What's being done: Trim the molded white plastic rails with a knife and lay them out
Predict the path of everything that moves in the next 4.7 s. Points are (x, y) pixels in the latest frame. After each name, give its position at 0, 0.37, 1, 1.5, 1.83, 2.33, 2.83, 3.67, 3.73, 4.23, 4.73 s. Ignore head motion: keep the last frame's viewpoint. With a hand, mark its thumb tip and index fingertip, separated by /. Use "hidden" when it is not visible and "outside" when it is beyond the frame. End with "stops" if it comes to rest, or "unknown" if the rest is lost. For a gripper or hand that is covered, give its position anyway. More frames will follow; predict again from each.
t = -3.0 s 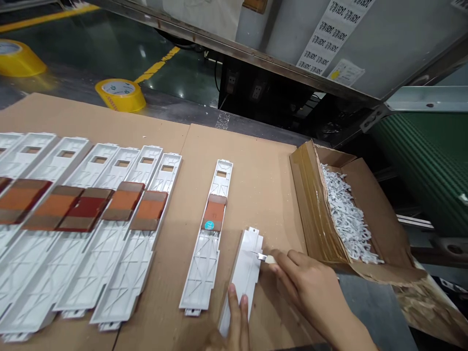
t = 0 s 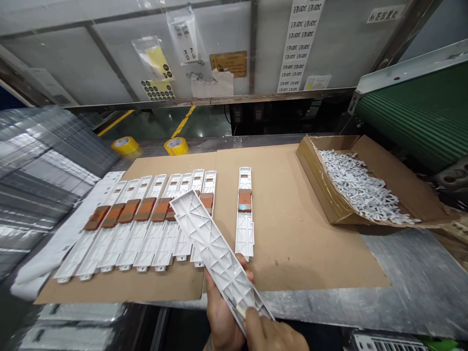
white plastic rail: (219, 261) (221, 270) (208, 258) (181, 272) (208, 252) (232, 226) (233, 228) (238, 233) (238, 234) (244, 245) (242, 234)
brown block with blue sticker: (245, 200) (245, 200) (245, 200) (245, 200) (245, 200) (244, 200) (251, 178) (238, 257) (238, 258) (245, 270) (240, 250)
left hand: (213, 264)/(239, 259) (211, 262)/(233, 255) (198, 259)/(221, 244) (156, 267)/(186, 257) unknown

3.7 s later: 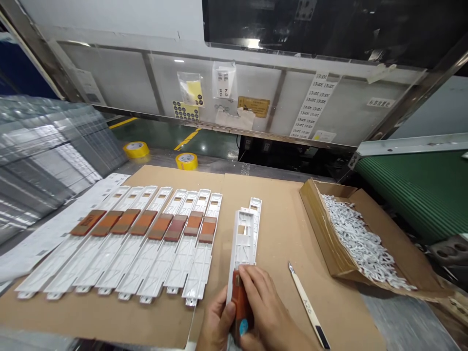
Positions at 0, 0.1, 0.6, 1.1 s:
white plastic rail: (242, 273) (242, 274) (248, 290) (244, 273)
brown block with blue sticker: (241, 304) (242, 306) (248, 322) (241, 294)
left hand: (232, 299)/(241, 275) (233, 302)/(242, 277) (246, 330)/(248, 298) (243, 325)/(222, 282)
right hand: (254, 325)/(240, 270) (254, 327)/(241, 271) (259, 286)/(267, 253) (253, 251)/(241, 242)

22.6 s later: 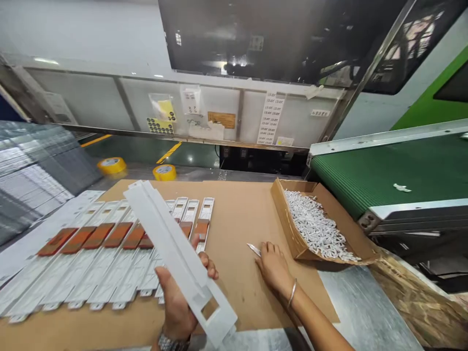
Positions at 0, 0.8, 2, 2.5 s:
cream-handled knife: (265, 257) hidden outside outside
white plastic rail: (179, 258) (170, 276) (172, 278) (173, 279)
left hand: (160, 268)/(198, 243) (152, 264)/(174, 241) (156, 266)/(175, 248) (158, 265)/(177, 248)

